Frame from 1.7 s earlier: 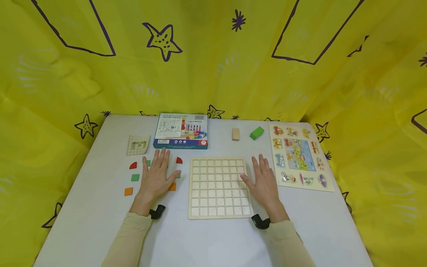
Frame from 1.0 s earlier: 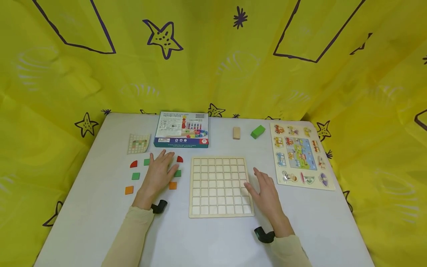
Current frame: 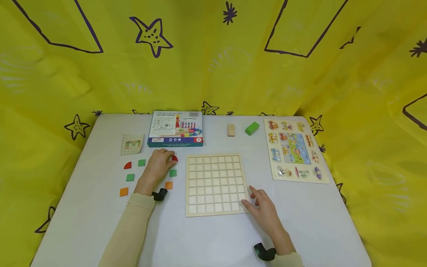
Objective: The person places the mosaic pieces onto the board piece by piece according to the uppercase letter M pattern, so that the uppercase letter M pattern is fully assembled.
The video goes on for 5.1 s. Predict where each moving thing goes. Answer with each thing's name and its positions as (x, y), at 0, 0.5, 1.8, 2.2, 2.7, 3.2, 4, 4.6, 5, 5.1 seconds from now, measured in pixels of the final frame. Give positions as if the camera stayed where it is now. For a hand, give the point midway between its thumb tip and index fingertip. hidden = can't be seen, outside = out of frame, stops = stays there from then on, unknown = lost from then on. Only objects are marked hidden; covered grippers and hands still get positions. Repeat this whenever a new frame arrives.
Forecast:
red quarter-circle mosaic tile: (175, 159) (175, 159) (182, 154) (195, 152) (209, 156) (221, 160) (232, 170) stops
left hand: (178, 158) (178, 159) (186, 156) (199, 154) (212, 157) (225, 162) (237, 171) stops

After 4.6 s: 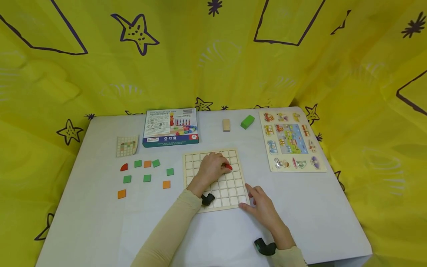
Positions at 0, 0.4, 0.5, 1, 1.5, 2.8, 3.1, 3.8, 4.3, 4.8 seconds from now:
left hand: (233, 168) (233, 168) (233, 168) (233, 168) (230, 166) (167, 156) (159, 160) (159, 164) (159, 164) (162, 161)

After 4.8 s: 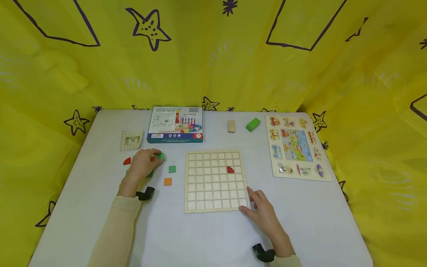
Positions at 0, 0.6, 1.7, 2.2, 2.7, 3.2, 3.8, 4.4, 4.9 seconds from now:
green square mosaic tile: (161, 156) (169, 153) (203, 156) (213, 163) (219, 166) (222, 169) stops
left hand: (165, 158) (173, 154) (207, 158) (217, 164) (224, 167) (227, 170) (228, 171) (227, 171) (223, 168)

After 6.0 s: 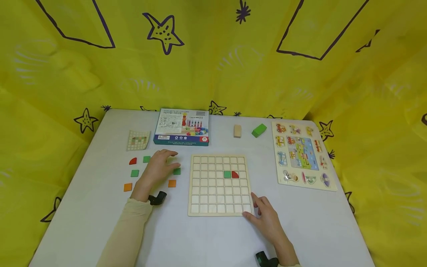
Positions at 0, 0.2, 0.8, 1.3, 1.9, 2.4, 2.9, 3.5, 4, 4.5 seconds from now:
orange square mosaic tile: (157, 160) (157, 160) (157, 160) (156, 161) (156, 161) (157, 158) (163, 156) (183, 158) (199, 161) (212, 166)
left hand: (181, 159) (172, 158) (160, 161) (160, 161) (160, 162) (160, 159) (167, 156) (187, 159) (203, 162) (217, 167)

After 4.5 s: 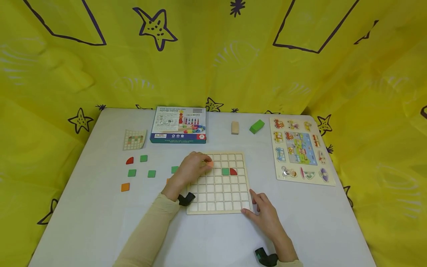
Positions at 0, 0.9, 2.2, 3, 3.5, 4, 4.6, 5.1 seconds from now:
orange square mosaic tile: (209, 164) (218, 171) stops
left hand: (215, 165) (223, 172) (212, 165) (179, 152) (160, 153) (146, 156) (146, 160) (146, 160)

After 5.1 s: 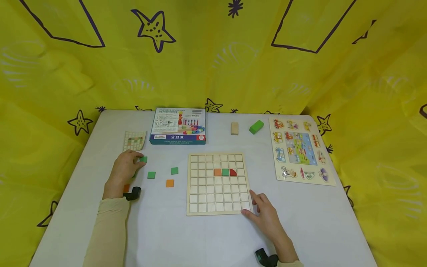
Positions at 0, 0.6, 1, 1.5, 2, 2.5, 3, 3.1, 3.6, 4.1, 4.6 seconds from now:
green square mosaic tile: (143, 159) (146, 157) (154, 157) (175, 160) (193, 164) (207, 171) stops
left hand: (146, 161) (149, 159) (157, 158) (178, 161) (197, 165) (212, 172) stops

